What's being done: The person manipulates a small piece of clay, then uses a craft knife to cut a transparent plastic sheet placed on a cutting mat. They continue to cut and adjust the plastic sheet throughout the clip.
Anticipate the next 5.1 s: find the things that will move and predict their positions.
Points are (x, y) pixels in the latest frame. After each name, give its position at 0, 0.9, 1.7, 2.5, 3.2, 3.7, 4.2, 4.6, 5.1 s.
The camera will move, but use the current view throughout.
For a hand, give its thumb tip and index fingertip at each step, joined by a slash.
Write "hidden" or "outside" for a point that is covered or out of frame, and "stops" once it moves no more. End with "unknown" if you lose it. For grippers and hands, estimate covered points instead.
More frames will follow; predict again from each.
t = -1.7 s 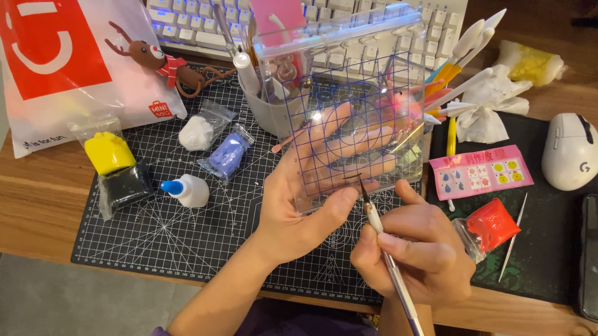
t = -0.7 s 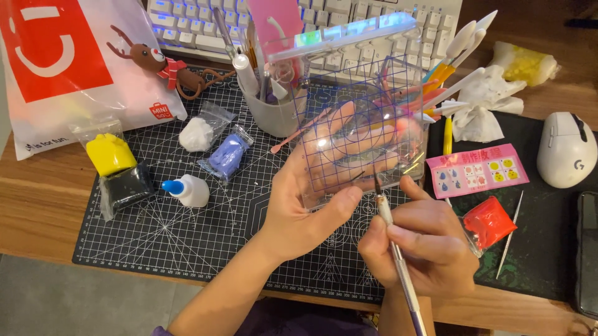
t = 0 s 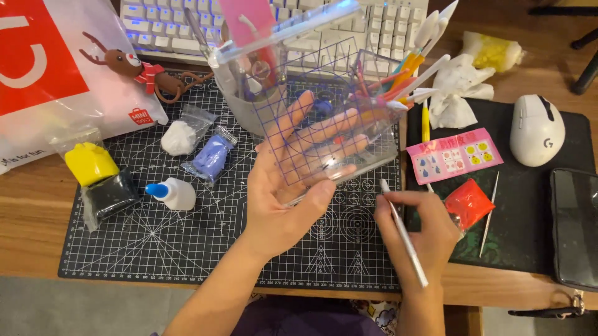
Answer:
clear acrylic plate with blue grid: (313, 107) (310, 109) (316, 110) (347, 121) (355, 127) (367, 144) (372, 149) stops
silver craft knife: (404, 233) (395, 234) (430, 257) (409, 265) (423, 268) (417, 231) (408, 234) (413, 228) (417, 223)
left hand: (332, 181)/(309, 102) (334, 182)/(307, 102) (338, 187)/(314, 104) (345, 185)/(343, 122) (349, 194)/(349, 126) (363, 213)/(373, 143) (359, 216)/(369, 147) (365, 218)/(372, 138) (364, 219)/(371, 138)
right hand: (386, 196)/(389, 195) (377, 211)/(380, 206) (414, 245)/(422, 222) (389, 254)/(403, 241) (398, 249)/(411, 240) (371, 201)/(380, 203) (378, 217)/(380, 215) (373, 194)/(393, 206) (375, 192)/(405, 201)

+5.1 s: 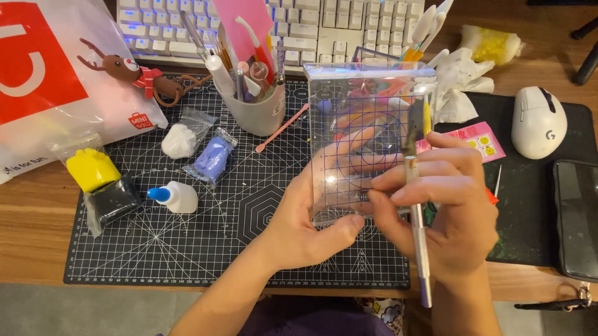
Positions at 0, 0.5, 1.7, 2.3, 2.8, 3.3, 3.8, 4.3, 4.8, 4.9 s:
clear acrylic plate with blue grid: (369, 145) (355, 132) (360, 131) (359, 129) (358, 129) (357, 128) (357, 129) (357, 130) stops
silver craft knife: (417, 219) (446, 253) (394, 264) (392, 263) (392, 263) (390, 262) (389, 263) (395, 266) (450, 253) (465, 243)
left hand: (363, 217)/(369, 135) (359, 202)/(353, 126) (360, 209)/(356, 134) (361, 205)/(356, 129) (361, 205)/(355, 129) (358, 206)/(353, 130) (359, 206)/(353, 127) (360, 204)/(354, 127) (356, 196)/(351, 124) (356, 195)/(349, 122)
right hand: (374, 189)/(403, 198) (422, 228)/(460, 218) (370, 241)/(385, 243) (366, 237)/(381, 238) (368, 233)/(382, 237) (367, 230)/(380, 237) (366, 233)/(381, 242) (371, 238)/(384, 240) (409, 213)/(421, 215) (422, 209)/(434, 210)

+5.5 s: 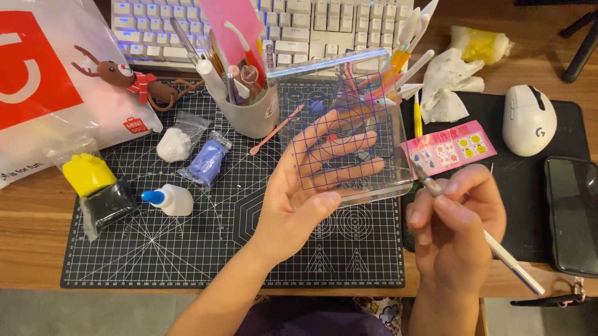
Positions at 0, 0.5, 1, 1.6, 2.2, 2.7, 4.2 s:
clear acrylic plate with blue grid: (342, 131) (349, 135) (340, 130) (215, 212) (239, 232) (235, 226) (237, 225)
silver craft knife: (478, 231) (416, 241) (389, 238) (373, 223) (351, 191) (352, 190) (336, 225)
left hand: (341, 190)/(335, 119) (356, 208)/(358, 148) (354, 207)/(350, 146) (252, 283)/(220, 218) (256, 290)/(237, 231) (254, 284)/(234, 224) (254, 281)/(235, 219)
right hand: (440, 200)/(451, 199) (367, 189)/(385, 192) (367, 182)/(377, 191) (356, 188)/(360, 184) (350, 156)/(341, 165) (354, 158)/(344, 170) (341, 161)/(348, 162)

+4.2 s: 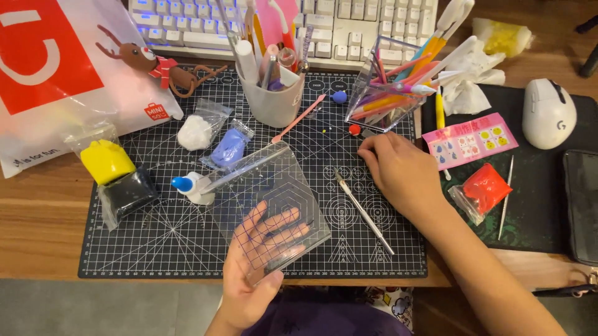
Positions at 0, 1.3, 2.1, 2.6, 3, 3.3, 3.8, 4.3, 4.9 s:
right hand: (362, 150)/(369, 151) (312, 140)/(321, 138) (327, 135)/(332, 133) (357, 138)/(361, 133) (349, 136)/(356, 133) (334, 135)/(342, 139) (338, 140)/(346, 145) (339, 135)/(342, 131) (368, 162)/(368, 161)

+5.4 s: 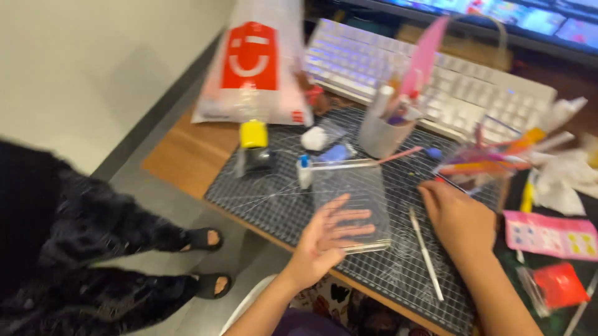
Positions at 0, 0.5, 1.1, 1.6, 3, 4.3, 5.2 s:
clear acrylic plate with blue grid: (350, 205) (342, 203) (344, 202) (346, 208) (387, 214) (413, 222) (415, 223)
silver craft knife: (426, 254) (426, 254) (426, 254) (426, 254) (456, 249) (476, 254) (464, 252)
left hand: (347, 244)/(347, 198) (342, 251)/(338, 193) (338, 243)/(341, 195) (343, 246)/(341, 198) (382, 257)/(385, 207) (403, 264)/(408, 213) (407, 265)/(411, 216)
right hand: (422, 192)/(423, 187) (420, 190)/(417, 183) (416, 191)/(410, 177) (416, 190)/(412, 179) (440, 250)/(440, 236) (469, 260)/(462, 229) (442, 249)/(456, 224)

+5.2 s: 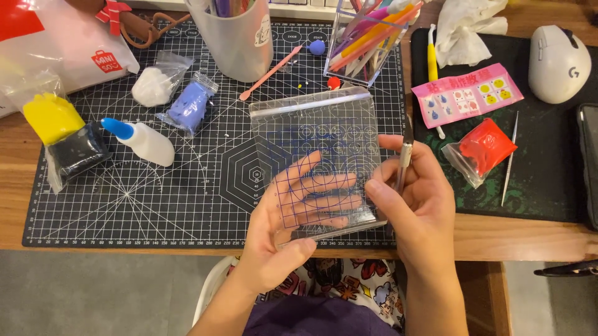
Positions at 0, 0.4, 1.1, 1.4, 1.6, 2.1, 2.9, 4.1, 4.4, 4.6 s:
clear acrylic plate with blue grid: (320, 165) (317, 163) (353, 129) (353, 128) (356, 132) (342, 114) (353, 125) (353, 123) (349, 119) (347, 124)
silver craft knife: (402, 173) (421, 163) (478, 121) (476, 119) (477, 124) (491, 148) (529, 113) (510, 112) outside (586, 163)
left hand: (318, 236)/(317, 156) (317, 232)/(314, 152) (360, 213)/(351, 116) (356, 212)/(350, 115) (357, 214)/(352, 118) (340, 201)/(332, 109) (347, 204)/(345, 116) (346, 203)/(348, 115) (337, 193)/(336, 110) (332, 188)/(334, 111)
right hand: (371, 182)/(381, 142) (410, 169)/(401, 134) (419, 153)/(422, 111) (421, 155)/(421, 109) (437, 157)/(421, 112) (476, 144)/(517, 87) (408, 175)/(415, 154) (413, 167)/(417, 158) (523, 151)/(501, 133) outside

